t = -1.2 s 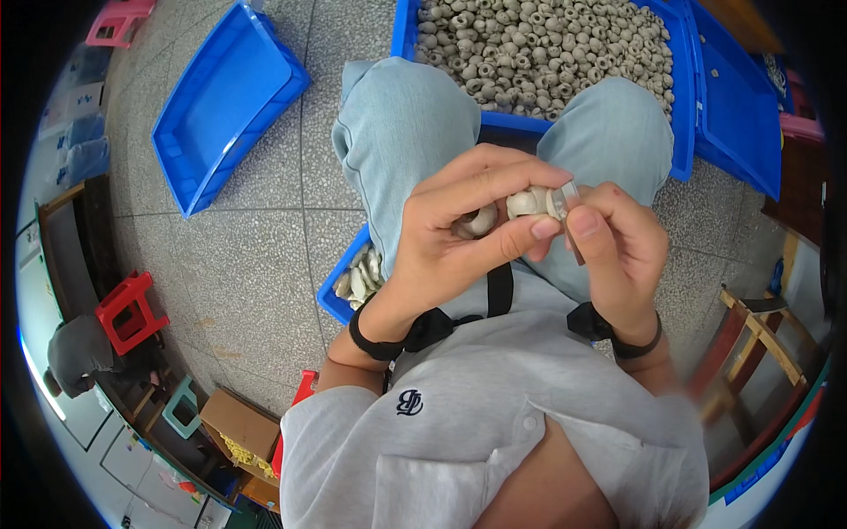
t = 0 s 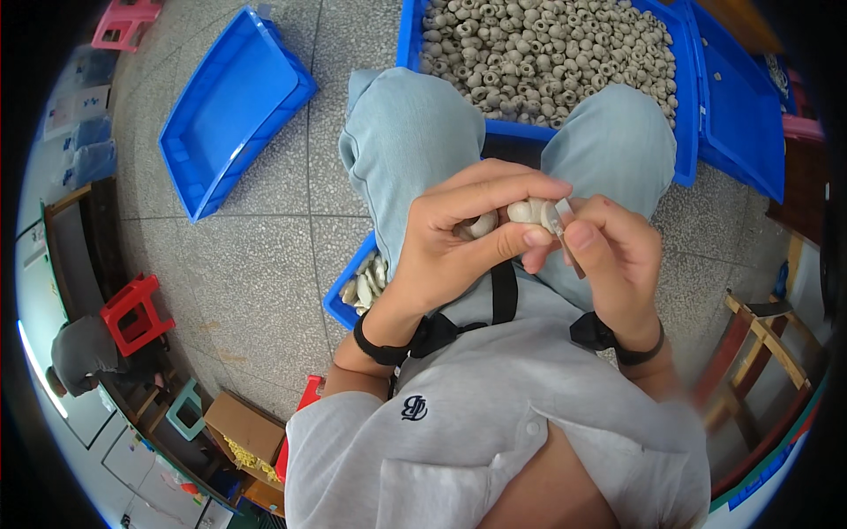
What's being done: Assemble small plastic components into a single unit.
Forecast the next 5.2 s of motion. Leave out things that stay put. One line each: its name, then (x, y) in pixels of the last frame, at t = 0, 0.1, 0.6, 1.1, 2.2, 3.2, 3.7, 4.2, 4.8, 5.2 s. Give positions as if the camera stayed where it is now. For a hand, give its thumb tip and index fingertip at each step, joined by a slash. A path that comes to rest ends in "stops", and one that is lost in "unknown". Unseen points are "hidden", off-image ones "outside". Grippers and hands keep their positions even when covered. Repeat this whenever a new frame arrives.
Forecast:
grey molded plastic piece: (532, 213) (532, 216) (528, 217) (529, 221) (528, 222) (535, 213) (528, 203) (490, 159) hidden hidden
grey molded plastic piece: (480, 225) (479, 226) (475, 228) (477, 228) (477, 229) (483, 219) (480, 210) (475, 178) (525, 99) (523, 167)
small metal scraper blade: (569, 235) (567, 237) (561, 233) (566, 242) (567, 240) (571, 226) (626, 205) (656, 156) (645, 173) (579, 188)
left hand: (544, 234)/(558, 192) (542, 235)/(557, 194) (540, 238)/(553, 195) (548, 250)/(548, 204) (539, 247)/(554, 201) (542, 235)/(555, 182) (525, 203)/(549, 176) (480, 126)/(495, 131) (541, 106)/(522, 81) (533, 182)/(536, 133)
right hand: (576, 232)/(553, 246) (575, 233)/(552, 247) (563, 232)/(546, 246) (574, 240)/(552, 251) (576, 242)/(551, 250) (588, 228)/(564, 247) (644, 208)/(607, 239) (667, 161)/(652, 192) (656, 175)/(641, 204) (595, 192)/(583, 220)

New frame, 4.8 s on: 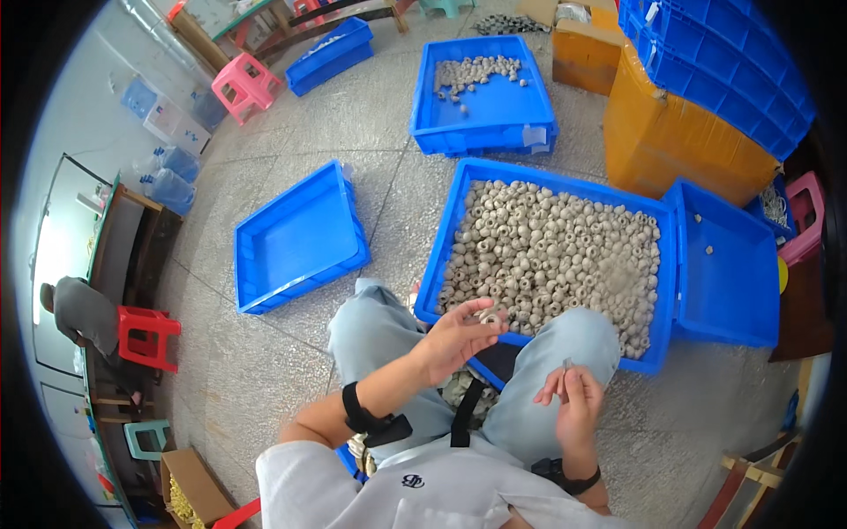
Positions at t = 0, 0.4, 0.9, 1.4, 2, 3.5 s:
grey molded plastic piece: (490, 317) (464, 363) (458, 378) (460, 383) (459, 394) (461, 393)
small metal scraper blade: (566, 369) (493, 379) (487, 393) (509, 387) (477, 405) (476, 404)
left hand: (496, 324)/(494, 303) (467, 373)/(478, 344) (462, 391)/(469, 365) (463, 396)/(471, 371) (458, 410)/(467, 382) (463, 410)/(470, 384)
right hand: (574, 370)/(562, 391) (501, 382)/(494, 398) (492, 392)/(484, 406) (511, 392)/(497, 405) (478, 405)/(473, 416) (477, 404)/(470, 410)

